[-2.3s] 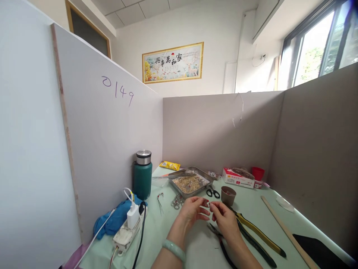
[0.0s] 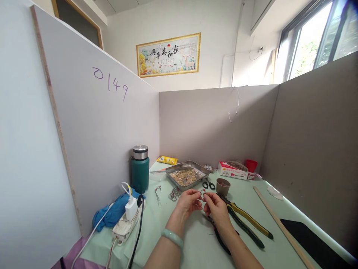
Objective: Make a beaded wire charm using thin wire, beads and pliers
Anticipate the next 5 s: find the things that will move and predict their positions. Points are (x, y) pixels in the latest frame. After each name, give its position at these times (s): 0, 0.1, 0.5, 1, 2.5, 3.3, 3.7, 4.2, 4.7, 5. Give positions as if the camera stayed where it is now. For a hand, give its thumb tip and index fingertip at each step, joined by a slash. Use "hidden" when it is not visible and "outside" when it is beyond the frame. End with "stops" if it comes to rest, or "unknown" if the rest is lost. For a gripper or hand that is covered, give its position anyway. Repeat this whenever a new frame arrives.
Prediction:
left hand: (201, 192)/(199, 193) (202, 193)/(201, 193) (204, 195)/(203, 195) (204, 195)/(204, 199) (201, 192)/(202, 194) (189, 181)/(201, 186) (188, 180)/(204, 183) (186, 180)/(205, 181) stops

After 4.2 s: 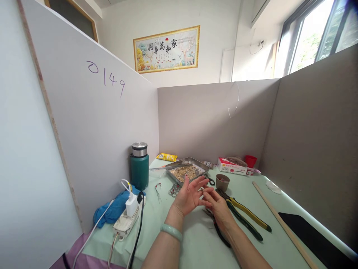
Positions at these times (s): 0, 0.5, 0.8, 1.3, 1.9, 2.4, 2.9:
left hand: (186, 176)/(205, 177) (186, 177)/(206, 177) (185, 176)/(206, 178) (186, 177)/(208, 179) (182, 175)/(206, 177) (186, 175)/(207, 177) (218, 211)/(223, 213)
right hand: (206, 192)/(202, 190) (206, 192)/(203, 192) (205, 195)/(202, 195) (204, 197)/(201, 200) (204, 200)/(201, 198) (204, 195)/(202, 195) (214, 190)/(212, 186)

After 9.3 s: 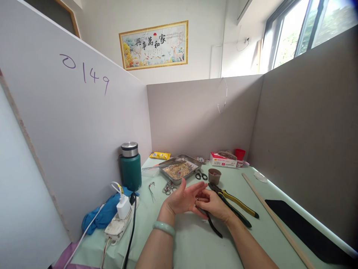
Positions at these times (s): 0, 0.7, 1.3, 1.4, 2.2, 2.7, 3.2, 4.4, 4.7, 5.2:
left hand: (185, 178)/(207, 184) (188, 179)/(208, 184) (185, 177)/(206, 183) (184, 177)/(206, 182) (186, 181)/(207, 185) (182, 177)/(204, 182) (181, 176)/(204, 181) (186, 177)/(208, 185) (184, 177)/(203, 181) (183, 175)/(200, 177)
right hand: (196, 203)/(193, 198) (197, 204)/(193, 199) (194, 201)/(192, 197) (194, 200)/(192, 196) (193, 202)/(192, 197) (192, 200)/(194, 195) (192, 198)/(193, 194) (197, 197)/(199, 200) (199, 195)/(196, 194) (197, 199)/(193, 195)

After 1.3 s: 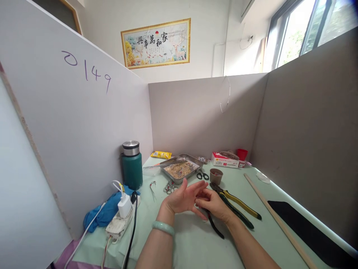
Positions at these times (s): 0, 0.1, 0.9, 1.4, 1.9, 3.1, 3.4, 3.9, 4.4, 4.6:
left hand: (187, 177)/(208, 182) (186, 176)/(208, 182) (188, 180)/(209, 185) (184, 176)/(206, 182) (183, 176)/(206, 181) (188, 177)/(210, 185) (186, 176)/(205, 181) (185, 174)/(202, 176) (186, 176)/(203, 178) (187, 177)/(205, 180)
right hand: (196, 200)/(194, 196) (195, 200)/(194, 195) (194, 201)/(194, 197) (194, 199)/(195, 194) (194, 198)/(194, 193) (199, 197)/(200, 200) (201, 195)/(198, 193) (199, 198)/(194, 194) stops

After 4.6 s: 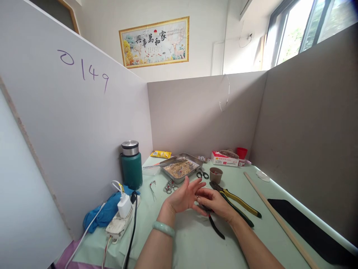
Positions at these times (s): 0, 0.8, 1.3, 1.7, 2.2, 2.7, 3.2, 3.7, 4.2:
left hand: (187, 177)/(205, 179) (183, 176)/(205, 180) (184, 176)/(206, 181) (188, 178)/(208, 185) (183, 174)/(202, 174) (184, 174)/(206, 181) (182, 174)/(204, 177) (195, 184)/(209, 183) (190, 181)/(209, 183)
right hand: (199, 199)/(194, 196) (195, 199)/(198, 198) (196, 200)/(196, 196) (198, 202)/(195, 197) (200, 190)/(198, 189) (198, 196)/(197, 193) (198, 194)/(197, 190) (197, 199)/(195, 200) (198, 198)/(196, 198)

